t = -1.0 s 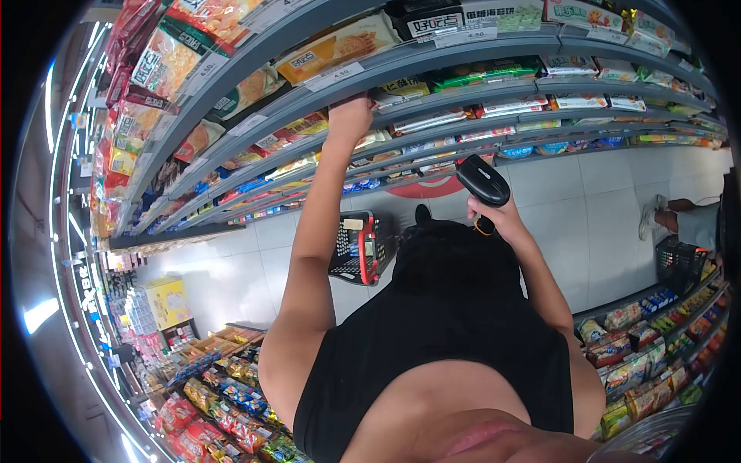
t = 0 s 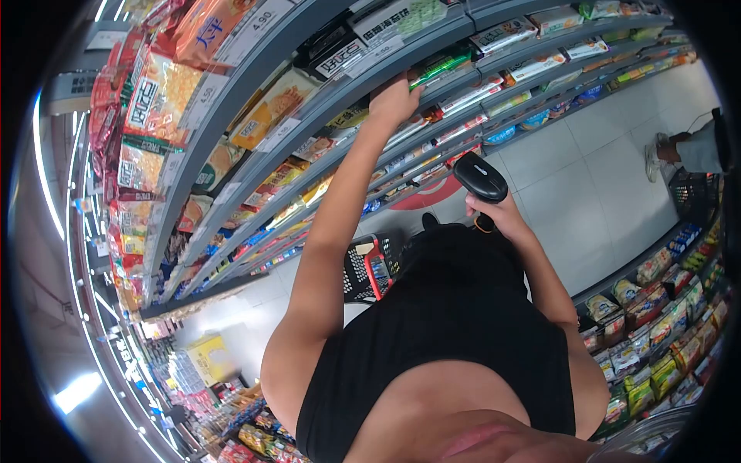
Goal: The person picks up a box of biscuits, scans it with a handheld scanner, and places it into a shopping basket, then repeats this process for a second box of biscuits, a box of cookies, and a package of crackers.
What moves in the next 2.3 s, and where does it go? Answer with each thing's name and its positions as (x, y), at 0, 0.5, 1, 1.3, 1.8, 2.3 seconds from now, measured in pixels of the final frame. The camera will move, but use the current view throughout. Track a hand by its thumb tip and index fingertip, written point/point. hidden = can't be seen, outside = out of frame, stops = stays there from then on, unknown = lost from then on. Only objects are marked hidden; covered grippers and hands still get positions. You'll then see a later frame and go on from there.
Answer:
green biscuit package: (441, 66) (446, 112) (409, 187) (378, 200) (335, 236) (316, 236)
black handheld barcode scanner: (480, 182) (494, 173) (472, 161) (409, 176) (356, 229) (377, 242)
left hand: (423, 87)/(406, 68) (422, 136)/(408, 114) (409, 203)/(408, 181) (389, 218)/(379, 193) (329, 222)/(345, 216) (319, 226)/(336, 229)
right hand: (469, 201)/(467, 192) (480, 188)/(480, 182) (459, 174)/(454, 144) (400, 193)/(391, 166) (361, 251)/(349, 235) (385, 266)/(379, 257)

